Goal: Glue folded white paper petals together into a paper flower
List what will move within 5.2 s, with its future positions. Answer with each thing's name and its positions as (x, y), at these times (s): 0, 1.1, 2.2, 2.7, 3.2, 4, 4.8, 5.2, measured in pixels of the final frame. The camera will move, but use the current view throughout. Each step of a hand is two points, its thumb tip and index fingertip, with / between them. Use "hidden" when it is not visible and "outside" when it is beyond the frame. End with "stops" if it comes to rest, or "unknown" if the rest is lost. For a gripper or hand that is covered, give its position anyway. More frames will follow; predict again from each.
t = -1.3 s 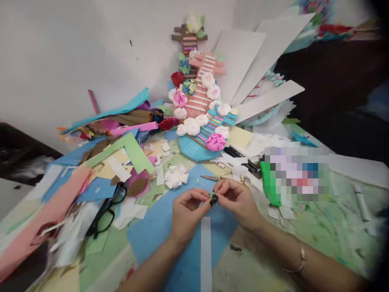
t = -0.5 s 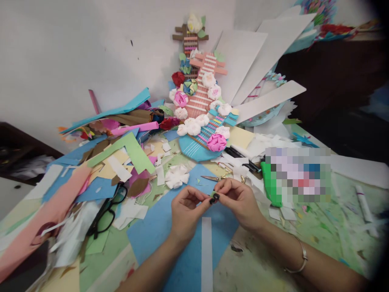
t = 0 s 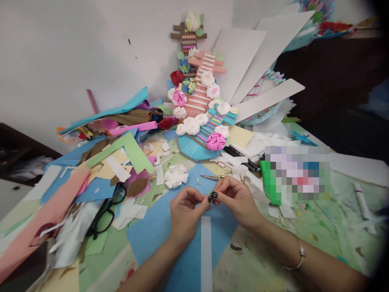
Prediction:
small green paper leaf: (212, 195) (215, 197) (205, 197) (203, 190) (197, 189) stops
gold-handled scissors: (219, 178) (219, 178) (219, 178) (223, 179) (221, 179) (211, 199) stops
left hand: (211, 197)/(200, 201) (212, 200)/(201, 195) (207, 192)/(203, 190) (206, 189)/(196, 185) (198, 184)/(190, 184) (199, 188)/(196, 187) stops
right hand: (214, 193)/(223, 194) (221, 197)/(221, 196) (211, 197)/(207, 201) (220, 183)/(212, 182) (230, 183)/(220, 168) (200, 208)/(210, 199) (200, 207)/(211, 201) (201, 207)/(214, 205)

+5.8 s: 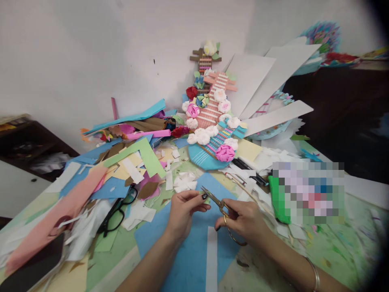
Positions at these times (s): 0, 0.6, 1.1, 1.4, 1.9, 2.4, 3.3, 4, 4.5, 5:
small green paper leaf: (206, 199) (208, 201) (209, 203) (207, 203) (205, 194) (207, 200) (205, 199) (204, 198) (204, 202) (206, 207)
gold-handled scissors: (222, 208) (222, 208) (222, 209) (222, 209) (229, 202) (223, 210) stops
left hand: (209, 197)/(204, 198) (211, 197)/(208, 200) (213, 199)/(209, 201) (211, 199)/(207, 202) (209, 196)/(204, 198) (208, 206)/(210, 209) (209, 205)/(209, 209) (205, 202)/(203, 210) (206, 200)/(203, 207) (207, 207)/(204, 216)
right hand: (211, 219)/(229, 220) (214, 220)/(221, 215) (213, 218)/(223, 215) (212, 225)/(231, 222) (218, 212)/(224, 206) (216, 222)/(227, 218) (212, 222)/(229, 221) (214, 227)/(232, 223) (215, 226)/(233, 223) (215, 230)/(232, 223)

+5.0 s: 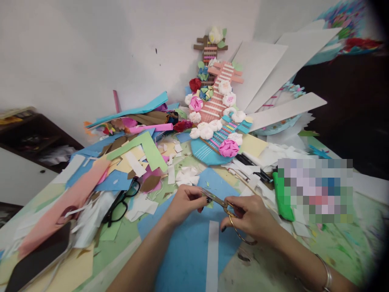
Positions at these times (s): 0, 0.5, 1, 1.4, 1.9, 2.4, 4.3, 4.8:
small green paper leaf: (208, 202) (207, 205) (205, 202) (207, 191) (229, 173) (225, 165) hidden hidden
gold-handled scissors: (226, 207) (225, 209) (235, 197) (226, 192) (241, 198) stops
blue paper lute with flowers: (218, 142) (218, 142) (218, 142) (218, 142) (218, 142) (218, 142) (216, 150) (218, 159)
left hand: (209, 202)/(206, 211) (209, 203)/(207, 210) (207, 199)/(203, 206) (207, 188)/(206, 196) (232, 170)/(228, 177) (222, 164)/(225, 164) (215, 170)/(216, 174) (214, 184)/(214, 191)
right hand: (217, 225)/(235, 219) (219, 225)/(236, 219) (222, 205)/(230, 205) (231, 197)/(224, 189) (230, 171)/(229, 175) (226, 158)/(225, 159) unknown

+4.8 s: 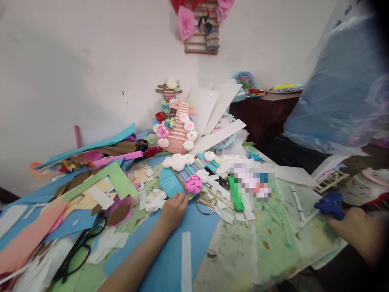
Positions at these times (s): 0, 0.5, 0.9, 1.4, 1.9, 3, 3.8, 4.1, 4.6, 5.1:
blue paper lute with flowers: (185, 175) (184, 181) stops
blue hot glue gun: hidden hidden (235, 209) (230, 209) (236, 207) (227, 214) (226, 224) (222, 227) (210, 222) (211, 221)
left hand: (183, 198)/(184, 204) (184, 205)/(185, 211) (181, 210)/(185, 209) (185, 216)/(194, 200) (174, 218)/(172, 206) (182, 204)/(183, 213) (168, 205)/(171, 207) (163, 209)/(170, 206) (171, 224)/(174, 215) (175, 227)/(178, 216)

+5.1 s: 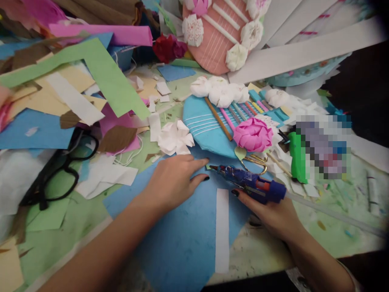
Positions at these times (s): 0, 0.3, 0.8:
blue hot glue gun: (255, 183) (259, 184) (269, 201)
tiny green paper scrap: (208, 167) (205, 168) (214, 173)
left hand: (204, 177)/(208, 164) (205, 175)/(209, 162) (215, 170)/(214, 179)
right hand: (237, 190)/(241, 195) (241, 192)/(243, 184) (246, 208)/(246, 204)

